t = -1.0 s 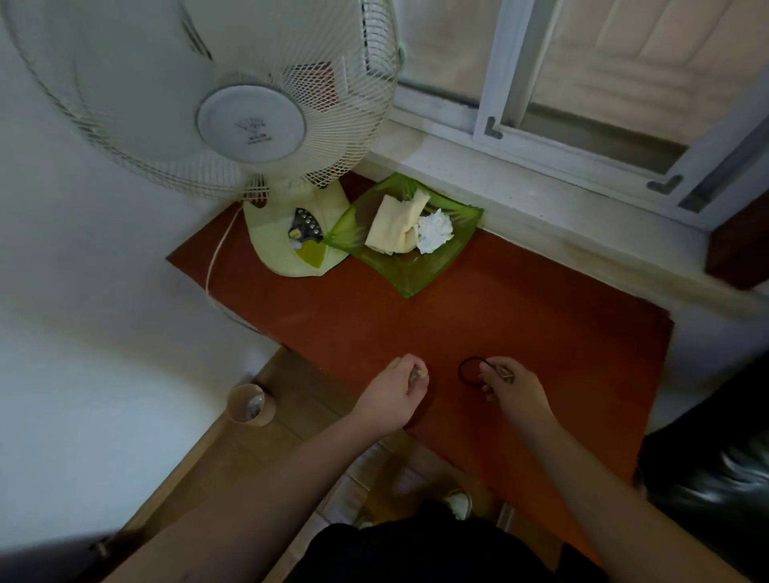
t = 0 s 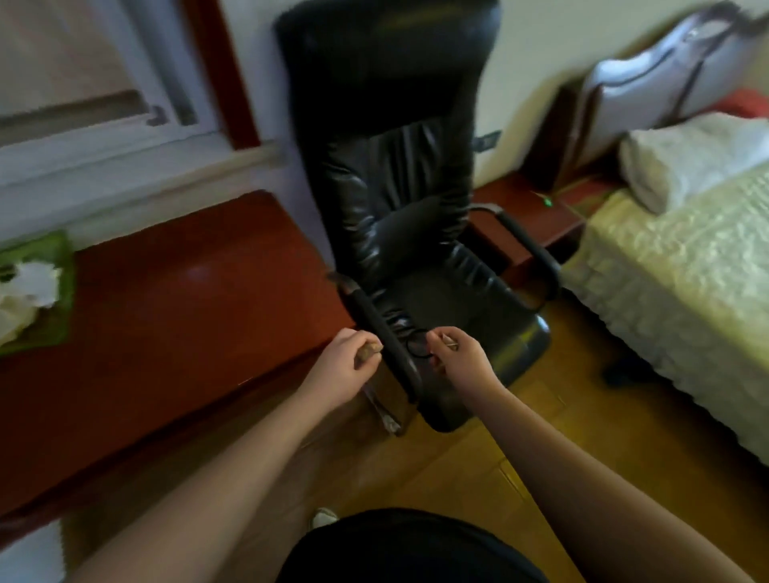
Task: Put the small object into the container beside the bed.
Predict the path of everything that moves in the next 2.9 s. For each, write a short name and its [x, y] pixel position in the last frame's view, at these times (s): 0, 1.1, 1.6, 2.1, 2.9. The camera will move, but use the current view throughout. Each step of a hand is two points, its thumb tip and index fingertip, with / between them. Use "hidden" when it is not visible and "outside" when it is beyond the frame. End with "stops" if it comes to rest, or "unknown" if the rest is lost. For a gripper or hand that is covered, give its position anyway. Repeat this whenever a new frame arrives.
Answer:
black hair tie with small pale scrap: [423, 345] outside outside outside [689, 352]
small pale crumpled wrapper: [365, 352] [735, 360] [759, 307] outside [676, 325]
left hand: [380, 355]/[382, 345] [745, 365]/[748, 362] [765, 309]/outside outside [672, 322]/[681, 323]
right hand: [429, 334]/[425, 338] outside outside outside [687, 347]/[686, 349]

